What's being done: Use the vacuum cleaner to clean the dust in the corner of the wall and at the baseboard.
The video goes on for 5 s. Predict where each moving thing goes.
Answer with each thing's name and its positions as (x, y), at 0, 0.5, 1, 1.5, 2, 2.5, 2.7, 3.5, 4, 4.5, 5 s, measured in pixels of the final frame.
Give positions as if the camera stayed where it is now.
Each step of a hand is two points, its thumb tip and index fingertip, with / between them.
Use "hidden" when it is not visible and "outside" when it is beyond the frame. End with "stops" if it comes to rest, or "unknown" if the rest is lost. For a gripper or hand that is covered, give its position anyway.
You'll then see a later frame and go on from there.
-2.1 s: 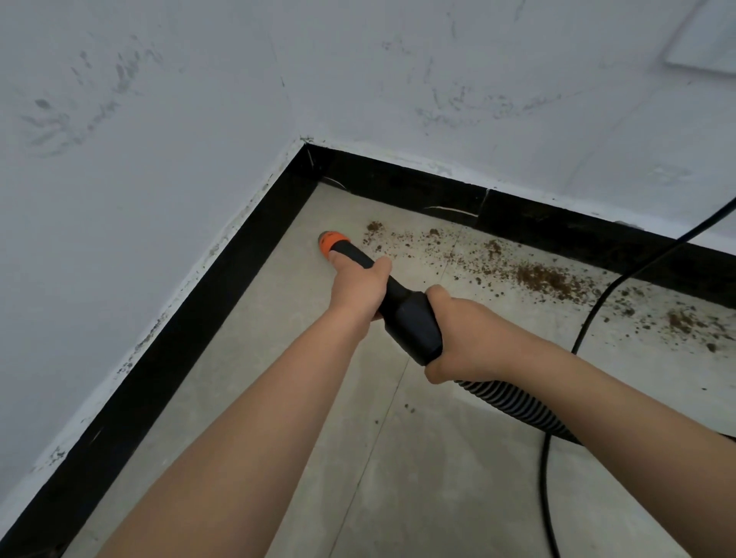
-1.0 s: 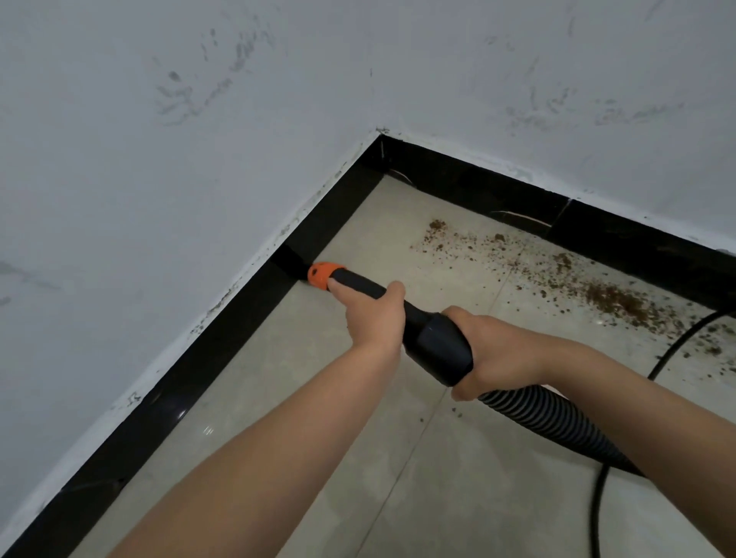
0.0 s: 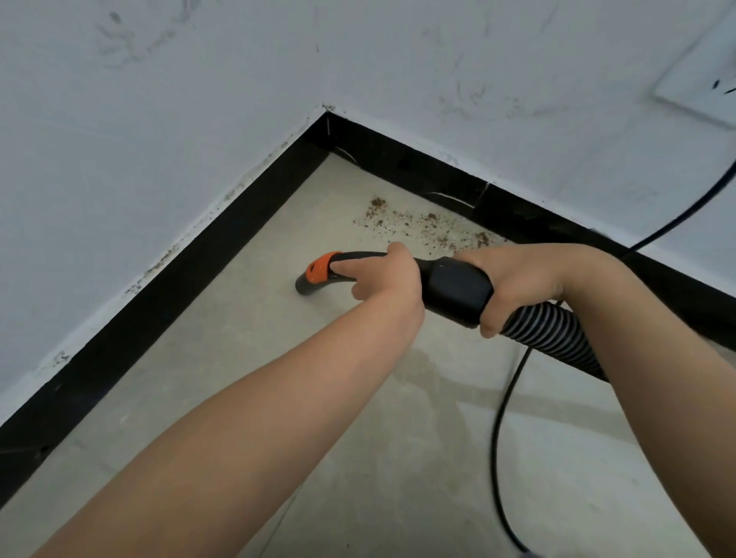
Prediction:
black vacuum hose with orange-tipped nozzle: (451, 289) (452, 299) (426, 293) (431, 278) (392, 299) (361, 323) (373, 322) (365, 334) (457, 338) (462, 322) (453, 306)
left hand: (395, 248)/(335, 267) (425, 249)/(387, 247) (410, 237)/(385, 228) (425, 221)/(393, 210) (366, 244)/(330, 235) (319, 268)/(279, 266) (327, 273)/(287, 272) (312, 286)/(269, 291) (423, 272)/(383, 262) (450, 253)/(414, 235) (452, 240)/(431, 227)
right hand: (470, 334)/(441, 294) (463, 349)/(463, 299) (429, 334)/(443, 292) (425, 314)/(446, 275) (393, 341)/(399, 294) (366, 367)/(364, 315) (380, 367)/(373, 314) (374, 381)/(365, 326) (455, 383)/(464, 333) (461, 362)/(482, 321) (457, 342)/(476, 307)

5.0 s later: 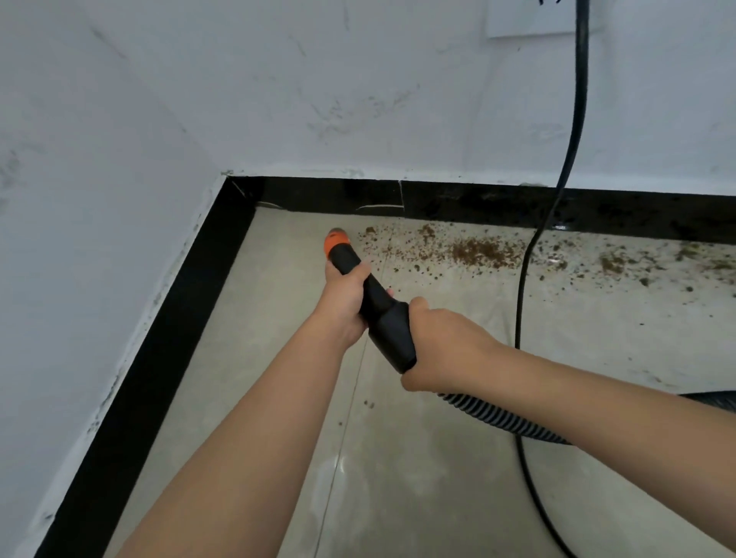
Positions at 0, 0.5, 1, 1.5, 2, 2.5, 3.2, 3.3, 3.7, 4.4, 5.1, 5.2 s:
black vacuum hose with orange-tipped nozzle: (391, 331) (399, 343) (386, 339) (424, 327) (425, 320) (457, 316) (465, 324) (454, 322) (441, 324) (505, 320) (480, 329) (456, 334)
left hand: (369, 262)/(351, 252) (364, 277)/(334, 274) (355, 269)/(326, 263) (401, 252)/(374, 246) (407, 246)/(379, 235) (436, 238)/(401, 229) (438, 246)/(395, 240) (426, 247)/(386, 242) (418, 248)/(391, 242) (483, 241)/(454, 236) (453, 250)/(418, 244) (430, 258)/(396, 251)
right hand: (399, 373)/(407, 327) (404, 391)/(409, 337) (385, 387)/(392, 336) (417, 377)/(431, 326) (420, 365)/(435, 318) (449, 358)/(467, 311) (458, 372)/(473, 321) (447, 369)/(461, 319) (434, 372)/(450, 322) (510, 372)/(527, 319) (483, 381)/(497, 324) (462, 387)/(472, 330)

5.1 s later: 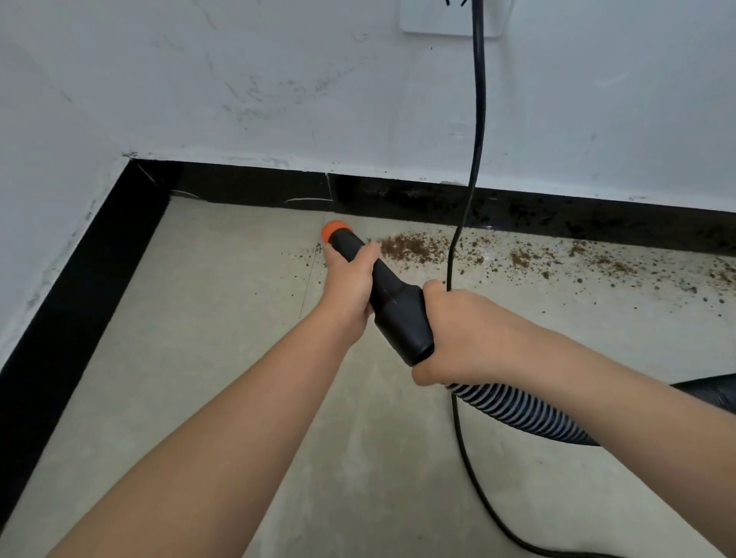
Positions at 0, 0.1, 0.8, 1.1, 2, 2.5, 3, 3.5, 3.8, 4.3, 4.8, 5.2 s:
black vacuum hose with orange-tipped nozzle: (403, 320) (380, 325) (362, 362) (379, 341) (398, 336) (321, 382) (281, 383) (354, 354) (442, 319) (496, 312) (356, 345) (264, 335)
left hand: (378, 243)/(345, 237) (354, 251)/(323, 244) (331, 279)/(303, 273) (352, 262)/(321, 256) (369, 259)/(339, 252) (272, 303)/(237, 299) (241, 310)/(210, 306) (306, 293)/(278, 296) (377, 263)/(326, 278) (426, 256)/(364, 271) (312, 286)/(264, 286) (214, 279)/(176, 283)
right hand: (404, 370)/(416, 314) (383, 378)/(393, 321) (359, 422)/(367, 361) (375, 400)/(386, 341) (409, 385)/(413, 331) (328, 444)/(327, 378) (278, 444)/(283, 379) (367, 421)/(360, 353) (464, 379)/(442, 318) (522, 374)/(493, 311) (365, 403)/(362, 343) (259, 387)/(261, 339)

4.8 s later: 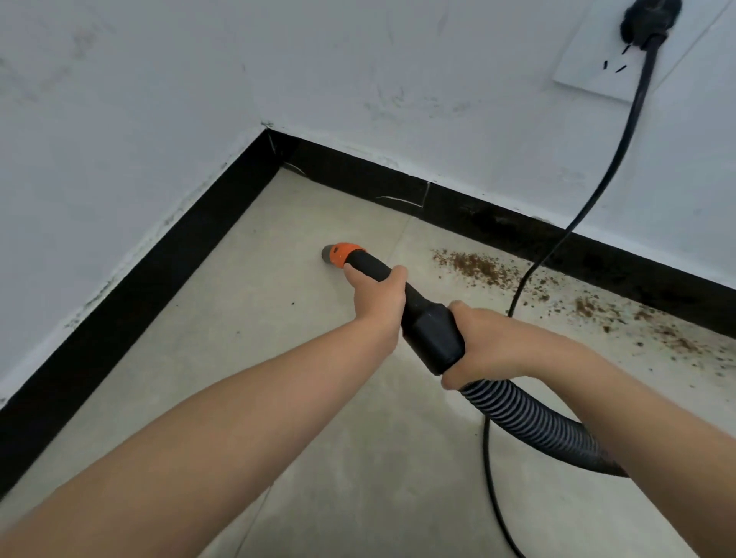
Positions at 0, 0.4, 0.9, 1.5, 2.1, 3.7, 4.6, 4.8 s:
black vacuum hose with orange-tipped nozzle: (430, 333) (350, 302) (327, 289) (328, 269) (309, 317) (433, 318) (530, 294) (541, 312)
left hand: (404, 272)/(357, 261) (322, 243)/(283, 238) (303, 228)/(263, 225) (296, 220)/(259, 225) (244, 272)/(223, 291) (350, 273)/(329, 288) (445, 261)/(405, 283) (454, 277)/(412, 293)
right hand: (432, 382)/(438, 332) (341, 342)/(349, 304) (318, 325)/(326, 288) (318, 311)/(320, 275) (317, 361)/(303, 326) (452, 366)/(435, 330) (584, 353)/(538, 317) (595, 363)/(553, 333)

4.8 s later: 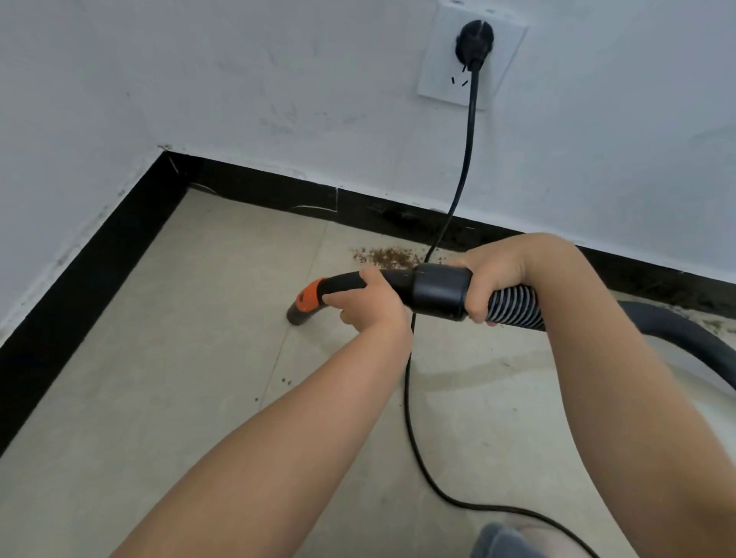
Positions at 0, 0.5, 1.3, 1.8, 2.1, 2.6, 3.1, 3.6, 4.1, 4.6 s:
black vacuum hose with orange-tipped nozzle: (437, 290) (425, 318) (461, 419) (405, 393) (404, 395) (400, 361) (400, 348) (409, 334) (311, 345) (281, 351)
left hand: (364, 272)/(332, 293) (366, 285)/(324, 303) (379, 369)/(327, 394) (331, 347)/(282, 368) (363, 329)/(319, 328) (396, 301)/(354, 278) (406, 289)/(371, 265) (421, 286)/(384, 261) (256, 292)/(200, 297) (224, 299)/(177, 309)
right hand: (477, 324)/(448, 306) (452, 361)/(425, 333) (512, 473)/(462, 444) (437, 436)/(405, 402) (412, 440)/(415, 397) (391, 402)/(410, 382) (390, 388)/(413, 368) (392, 368)/(411, 353) (314, 384)/(319, 339) (279, 385)/(287, 351)

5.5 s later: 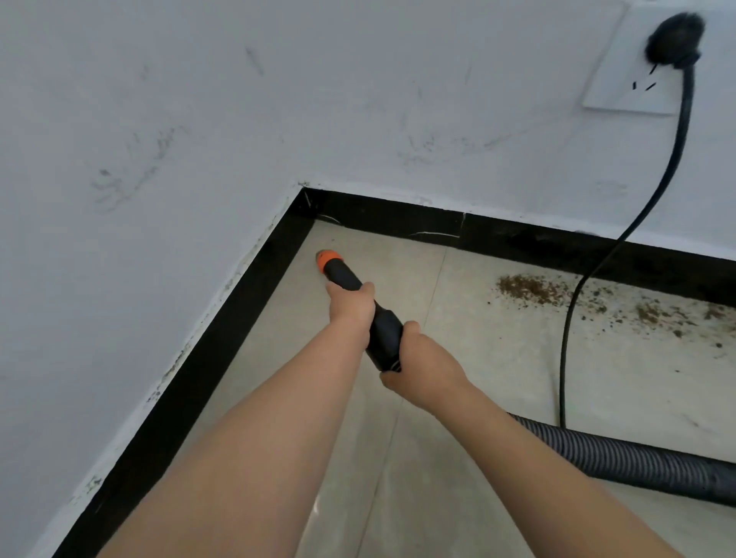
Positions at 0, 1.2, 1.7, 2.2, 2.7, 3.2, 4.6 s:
black vacuum hose with orange-tipped nozzle: (384, 337) (512, 372) (595, 406) (638, 413) (703, 436) (623, 412) (458, 353)
left hand: (370, 283)/(337, 281) (508, 302)/(475, 286) (594, 330)/(552, 309) (647, 337)/(600, 315) (712, 354)/(655, 324) (617, 331)/(568, 306) (439, 290)/(406, 280)
right hand: (385, 367)/(401, 345) (504, 395)/(531, 382) (592, 429)/(623, 411) (641, 439)/(671, 424) (696, 456)/outside (610, 434)/(656, 429) (443, 380)/(470, 361)

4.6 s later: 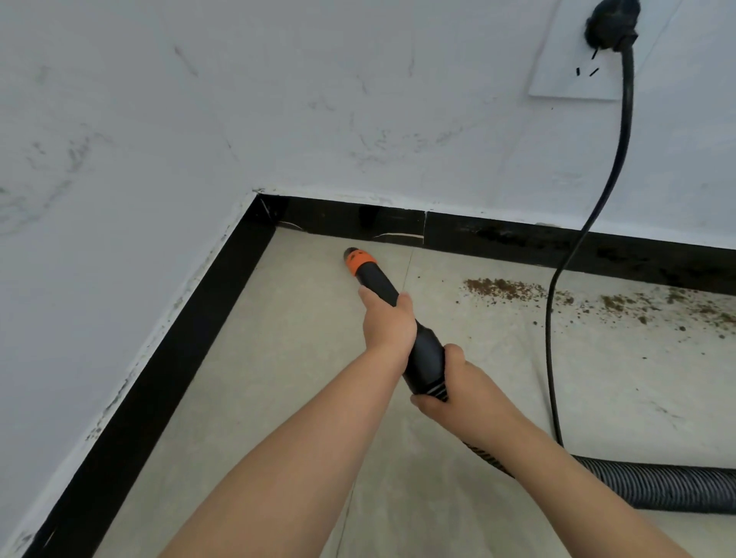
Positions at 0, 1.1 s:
black vacuum hose with orange-tipped nozzle: (423, 358) (523, 404)
left hand: (401, 293)/(368, 284) (509, 326)/(466, 308)
right hand: (408, 388)/(435, 366) (507, 437)/(549, 427)

